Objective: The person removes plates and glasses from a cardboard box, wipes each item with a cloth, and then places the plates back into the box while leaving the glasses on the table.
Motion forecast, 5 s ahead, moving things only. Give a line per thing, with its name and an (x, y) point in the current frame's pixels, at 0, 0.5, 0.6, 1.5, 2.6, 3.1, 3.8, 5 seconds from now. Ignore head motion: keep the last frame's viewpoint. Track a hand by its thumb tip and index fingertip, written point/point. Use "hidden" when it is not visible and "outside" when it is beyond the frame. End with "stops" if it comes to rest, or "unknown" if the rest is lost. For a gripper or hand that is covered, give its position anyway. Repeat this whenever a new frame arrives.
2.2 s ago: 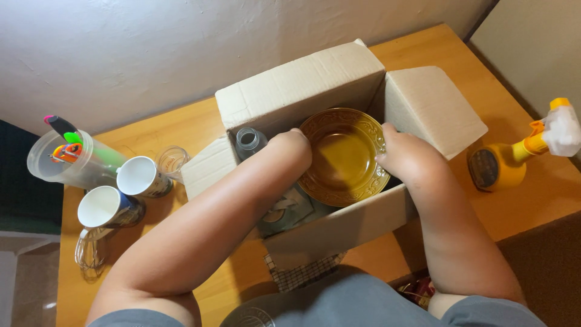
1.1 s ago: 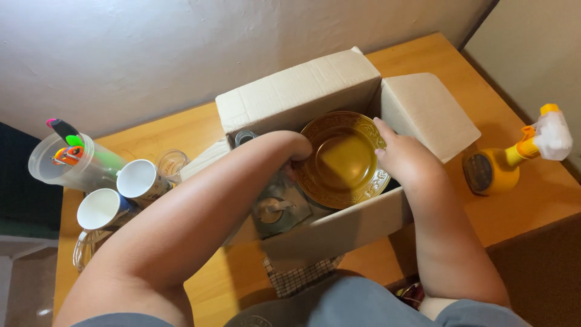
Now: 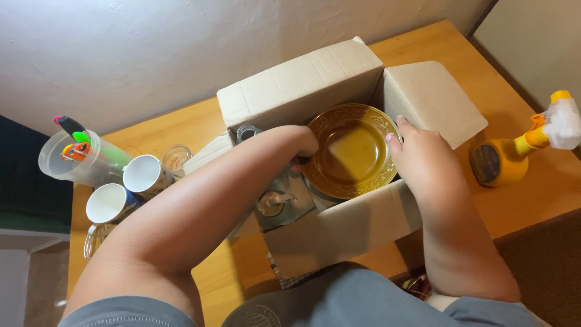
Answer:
amber glass plate: (352, 151) (369, 85) stops
open cardboard box: (327, 150) (332, 157) (332, 156) (330, 155) (333, 148) (336, 131) (363, 90) (359, 93)
clear drinking glass: (178, 163) (178, 163) (178, 163) (178, 163) (178, 163) (178, 163) (178, 163) (178, 180)
small glass with cartoon print: (176, 157) (176, 157) (176, 157) (176, 157) (176, 157) (176, 157) (176, 157) (181, 168)
left hand: (306, 152)/(300, 148) (313, 168)/(306, 161) (322, 187)/(304, 166) (296, 204)/(258, 190) (301, 197)/(312, 193) (333, 183)/(322, 180) (188, 253)/(189, 243) (184, 227)/(189, 220)
right hand: (393, 139)/(402, 124) (344, 203)/(346, 188) (336, 199)/(338, 188) (329, 195)/(346, 199) (338, 200)/(349, 199) (334, 182)/(354, 184) (357, 112)/(364, 122) (188, 180)/(191, 175)

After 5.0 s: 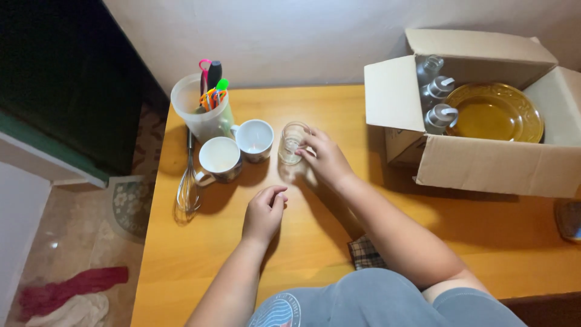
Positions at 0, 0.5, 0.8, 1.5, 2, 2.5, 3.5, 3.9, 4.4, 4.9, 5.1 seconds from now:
clear drinking glass: (291, 150) (298, 199) (293, 191) (286, 190) (295, 177) (301, 164) (315, 189) (321, 200) hidden hidden hidden
small glass with cartoon print: (294, 139) (305, 186) (353, 151) (361, 149) stops
checkered cloth: (367, 253) (367, 253) (367, 253) (367, 253) (367, 253) (369, 253) (344, 191) (334, 180) (325, 204) (330, 195) (334, 190)
left hand: (280, 197)/(286, 191) (311, 212)/(291, 180) (309, 207)/(284, 176) (304, 203)/(277, 175) (308, 183)/(289, 163) (285, 160)/(301, 150) (313, 178)/(328, 190) (316, 178)/(331, 187) (302, 176)/(318, 183) (307, 174)/(320, 181) (309, 173)/(321, 180)
right hand: (296, 153)/(300, 148) (317, 203)/(316, 199) (357, 166)/(358, 160) (377, 213)/(364, 172) (505, 298)/(468, 256) (390, 251)/(380, 234) (364, 209)/(349, 202) (355, 203)/(345, 179) (336, 229)/(317, 215) (353, 210)/(335, 199) (357, 203)/(342, 190)

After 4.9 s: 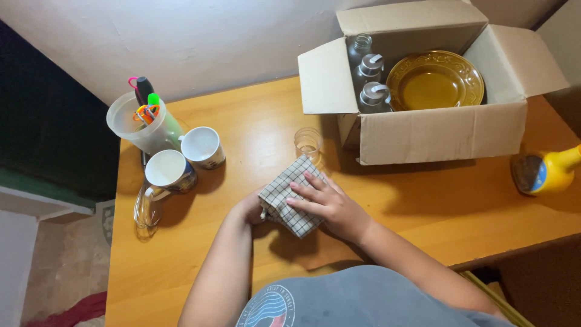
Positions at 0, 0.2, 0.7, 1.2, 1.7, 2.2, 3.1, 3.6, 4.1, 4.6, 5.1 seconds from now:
clear drinking glass: hidden hidden hidden hidden (276, 199) hidden hidden hidden hidden (292, 204) (290, 202)
checkered cloth: (292, 195) (299, 189) (287, 213) (278, 208) (309, 182) (297, 194) (298, 195) (300, 197) (297, 198) (309, 183) (306, 195)
left hand: (269, 177)/(285, 181) (270, 175)/(285, 180) (285, 179)/(301, 185) (284, 180)/(301, 185) (268, 184)/(285, 185) (272, 183)/(284, 180) (280, 192)/(285, 182) (282, 198)/(289, 185) (283, 179)/(298, 186) (281, 191)/(294, 180) (267, 169)/(295, 180)
right hand: (307, 208)/(287, 201) (314, 200)/(296, 190) (300, 231)/(278, 220) (290, 224)/(271, 213) (323, 185)/(307, 174) (301, 216)/(292, 192) (308, 204)/(290, 196) (306, 209)/(293, 195) (293, 217)/(280, 199) (308, 201)/(311, 173) (306, 208)/(291, 194)

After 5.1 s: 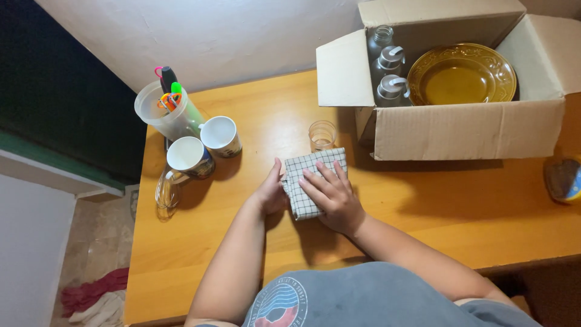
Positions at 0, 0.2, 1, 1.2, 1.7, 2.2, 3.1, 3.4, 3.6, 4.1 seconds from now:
clear drinking glass: (298, 191) (297, 190) (294, 187) (294, 187) hidden hidden hidden (312, 186) (317, 179) (283, 171)
checkered cloth: (313, 183) (303, 196) (314, 178) (318, 173) (295, 205) (293, 208) (311, 187) (277, 218) (283, 211) (338, 185)
left hand: (277, 157)/(305, 170) (286, 163)/(306, 175) (288, 175)/(302, 177) (280, 167)/(304, 175) (299, 170)/(318, 170) (298, 179)/(311, 174) (290, 167)/(309, 177) (298, 174)/(318, 175) (293, 172)/(311, 185) (266, 162)/(293, 160)
right hand: (313, 195)/(298, 180) (297, 212)/(281, 201) (314, 193)/(306, 172) (321, 191)/(318, 164) (293, 222)/(277, 211) (294, 224)/(278, 216) (308, 206)/(295, 195) (284, 234)/(262, 228) (286, 225)/(272, 219) (350, 180)/(346, 167)

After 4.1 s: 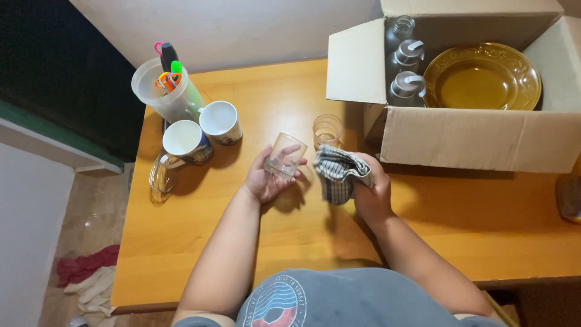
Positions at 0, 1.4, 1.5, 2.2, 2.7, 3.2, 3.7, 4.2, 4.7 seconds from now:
clear drinking glass: (285, 156) (298, 180) (299, 177) (303, 165) (308, 165) (297, 172) (304, 172) (313, 174) (303, 183)
checkered cloth: (340, 173) (306, 175) (318, 165) (295, 183) (298, 181) (314, 165) (285, 196) (301, 187) (321, 165)
left hand: (269, 146)/(296, 146) (293, 160)/(311, 167) (290, 159)/(311, 160) (291, 156)/(312, 157) (296, 157)/(316, 157) (287, 156)/(311, 159) (294, 160)/(314, 160) (303, 164)/(319, 162) (298, 163)/(315, 162)
right hand: (352, 169)/(349, 154) (315, 194)/(306, 176) (331, 186)/(321, 160) (306, 201)/(296, 185) (306, 198)/(300, 179) (326, 187)/(320, 155) (293, 217)/(285, 199) (313, 203)/(304, 182) (333, 188)/(330, 157)

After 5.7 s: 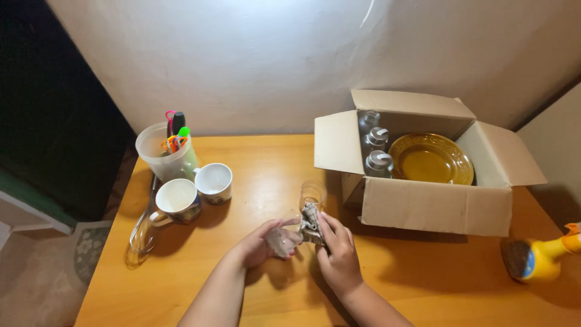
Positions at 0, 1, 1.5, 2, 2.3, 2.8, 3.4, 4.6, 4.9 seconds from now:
clear drinking glass: (281, 242) (482, 168) (403, 122) (401, 127) (392, 132) (387, 140) (431, 126) hidden hidden
small glass with cartoon print: (312, 194) (312, 194) (312, 194) (312, 194) (312, 194) (312, 194) (312, 194) (266, 215) (260, 207)
checkered cloth: (310, 223) (334, 269) (334, 269) (334, 269) (334, 269) (334, 269) (334, 269) (311, 255) (313, 241)
left hand: (278, 221)/(298, 220) (405, 212)/(411, 174) (408, 210)/(409, 175) (404, 208)/(409, 176) (405, 206)/(411, 175) (405, 207)/(411, 176) (283, 219)/(289, 200) (256, 210)/(265, 202) (242, 207)/(264, 205)
right hand: (324, 248)/(317, 217) (476, 181)/(485, 152) (407, 122)/(413, 109) (400, 136)/(408, 112) (386, 146)/(391, 115) (380, 149)/(392, 128) (435, 187)/(428, 173) (300, 293)/(295, 249) (323, 260)/(311, 238)

